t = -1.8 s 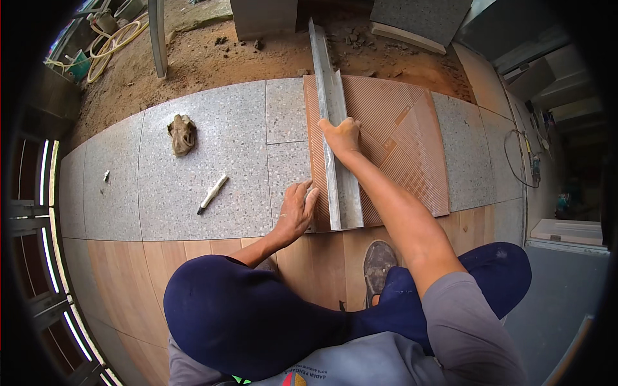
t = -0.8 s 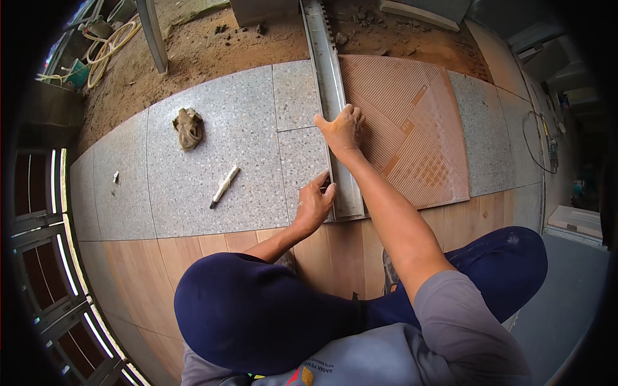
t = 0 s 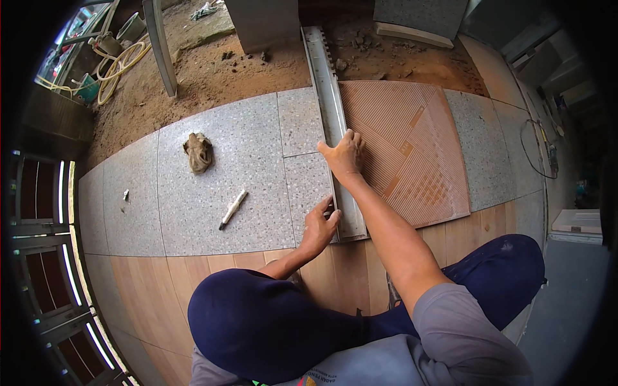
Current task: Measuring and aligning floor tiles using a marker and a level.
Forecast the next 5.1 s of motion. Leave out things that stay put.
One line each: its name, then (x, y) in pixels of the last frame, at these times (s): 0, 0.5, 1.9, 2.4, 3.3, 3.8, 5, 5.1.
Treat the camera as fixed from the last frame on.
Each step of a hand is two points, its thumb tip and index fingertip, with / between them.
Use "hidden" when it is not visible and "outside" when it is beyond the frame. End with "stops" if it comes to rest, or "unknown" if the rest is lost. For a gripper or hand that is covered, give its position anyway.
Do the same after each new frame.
notched metal channel: (335, 131) (335, 130) (339, 139) (339, 160) (348, 184) (345, 158) (334, 134) (337, 133)
left hand: (337, 211)/(331, 196) (341, 214)/(332, 197) (341, 214)/(333, 197) (337, 218)/(329, 208) (338, 217)/(334, 210) (330, 246)/(337, 234) (335, 246)/(333, 225) (337, 245)/(335, 223)
right hand: (321, 144)/(346, 136) (322, 144)/(349, 136) (346, 135)/(349, 137) (338, 139)/(342, 140) (348, 132)/(352, 134) (345, 141)/(349, 142) stops

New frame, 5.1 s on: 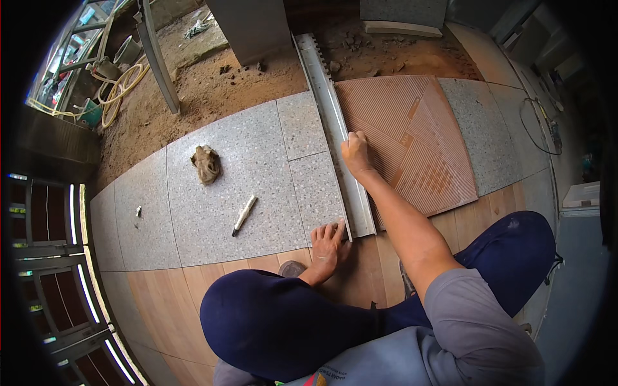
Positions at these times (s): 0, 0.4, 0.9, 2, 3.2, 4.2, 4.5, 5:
notched metal channel: (336, 133) (335, 135) (322, 135) (174, 272) (175, 264) (176, 272) stops
left hand: (348, 243)/(343, 220) (346, 243)/(341, 220) (325, 177)/(311, 169) (193, 325)/(200, 337) (193, 304)/(189, 309) outside (82, 228)/(85, 228) (140, 230)/(133, 213)
right hand: (345, 140)/(348, 142) (343, 141)/(346, 142) (335, 140)/(337, 142) (231, 210)/(249, 211) (366, 120)/(377, 118) outside outside outside

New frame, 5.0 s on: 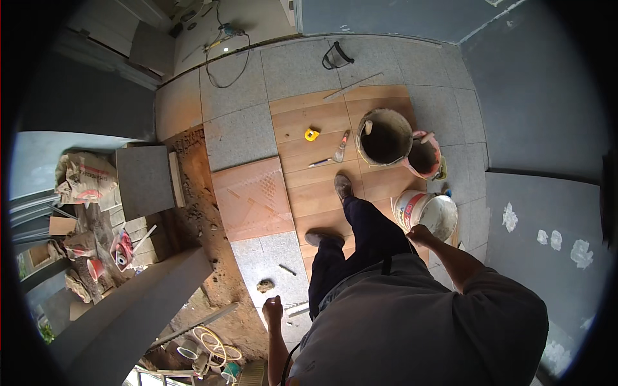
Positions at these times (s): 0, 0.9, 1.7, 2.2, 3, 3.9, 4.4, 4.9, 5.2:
long gray metal straightedge: (391, 37) (391, 37) (391, 37) (391, 37) (373, 43) (246, 87) (254, 142) (334, 210) (370, 251)
left hand: (278, 295)/(277, 298) (278, 267)/(276, 273) (263, 219)/(265, 224) (302, 201)/(306, 210) (296, 148)/(301, 154) (221, 46)/(242, 46) (141, 211)/(160, 196) (203, 271)/(218, 261) (268, 264)/(289, 254)
right hand: (408, 235)/(412, 237) (401, 186)/(405, 189) (372, 104)/(379, 107) (306, 49)/(311, 50) (334, 40)/(333, 37) (290, 40)/(272, 30) (349, 79)/(329, 58) (385, 192)/(377, 177) (371, 257)/(373, 245)

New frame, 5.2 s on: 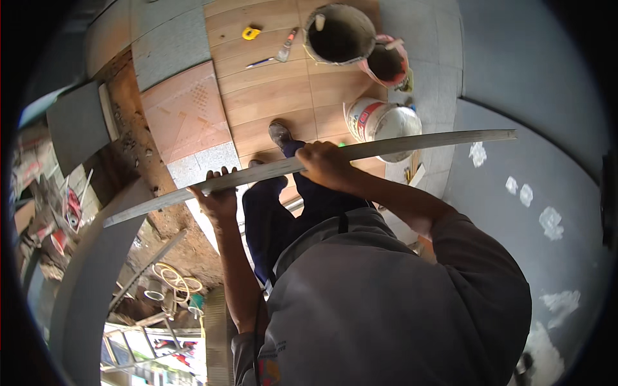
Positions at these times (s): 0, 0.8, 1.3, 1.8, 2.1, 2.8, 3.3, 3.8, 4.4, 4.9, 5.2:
long gray metal straightedge: (309, 161) (294, 191) (278, 193) (264, 190) (277, 144) (229, 124) (210, 120) (193, 127) (199, 133) stops
white paint bucket with red label: (384, 127) (390, 127) (393, 164) (375, 175) (347, 186) hidden hidden hidden hidden hidden hidden
left hand: (182, 188)/(206, 173) (205, 171)/(225, 169) (195, 178)/(213, 176) (199, 164)/(216, 162) (197, 148)/(217, 140) (209, 134)/(217, 134) (202, 136)/(204, 143) (185, 143)/(183, 153) (181, 147)/(182, 153) stops
right hand: (304, 170)/(305, 155) (368, 134)/(378, 135) (378, 173)/(381, 172) (382, 182)/(388, 186) (324, 170)/(318, 146) (271, 132)/(263, 122) (259, 126)/(254, 118) (251, 126)/(240, 119) (258, 129)/(246, 122) (256, 129)/(245, 122) (252, 129)/(241, 122)

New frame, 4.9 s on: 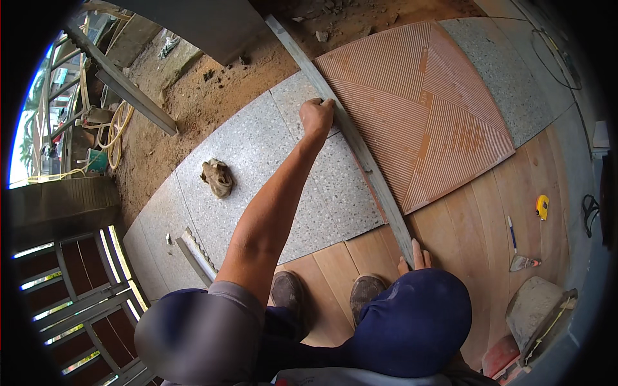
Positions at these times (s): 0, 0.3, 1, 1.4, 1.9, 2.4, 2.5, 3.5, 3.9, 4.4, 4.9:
long gray metal straightedge: (351, 133) (352, 133) (351, 135) (354, 139) (367, 171) (368, 178) (368, 177) (348, 132) stops
left hand: (332, 100)/(327, 109) (331, 101)/(325, 104) (330, 99)/(325, 96) (329, 97)/(327, 99) (328, 92)/(327, 94) (329, 94)/(326, 96) (329, 94)/(326, 96) (327, 98)/(325, 97) (326, 98)/(322, 98) (328, 100)/(327, 103) (328, 100)/(327, 103)
right hand: (403, 264)/(414, 240) (400, 255)/(413, 232) (385, 224)/(401, 209) stops

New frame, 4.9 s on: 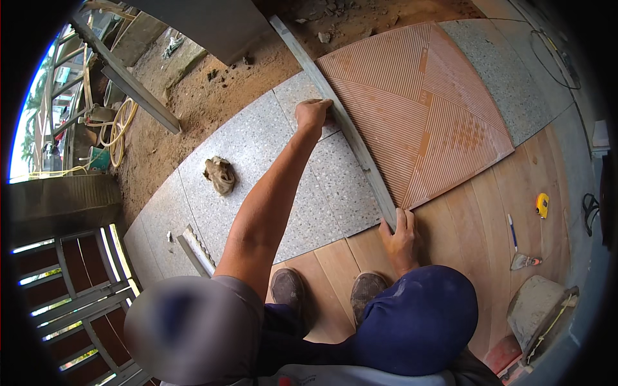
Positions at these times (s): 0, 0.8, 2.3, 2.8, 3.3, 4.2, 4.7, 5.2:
long gray metal straightedge: (351, 130) (376, 127) (517, 212) (509, 210) (484, 201) stops
left hand: (330, 99)/(329, 102) (328, 96)/(330, 105) (334, 134)/(330, 124) (342, 139)/(336, 127) (345, 139)/(341, 127) (360, 146)/(347, 135) stops
right hand: (384, 221)/(399, 208) (403, 219)/(418, 207) (502, 232)/(512, 234) (505, 224)/(517, 225) (480, 85)/(492, 83) (474, 74)/(482, 80) stops

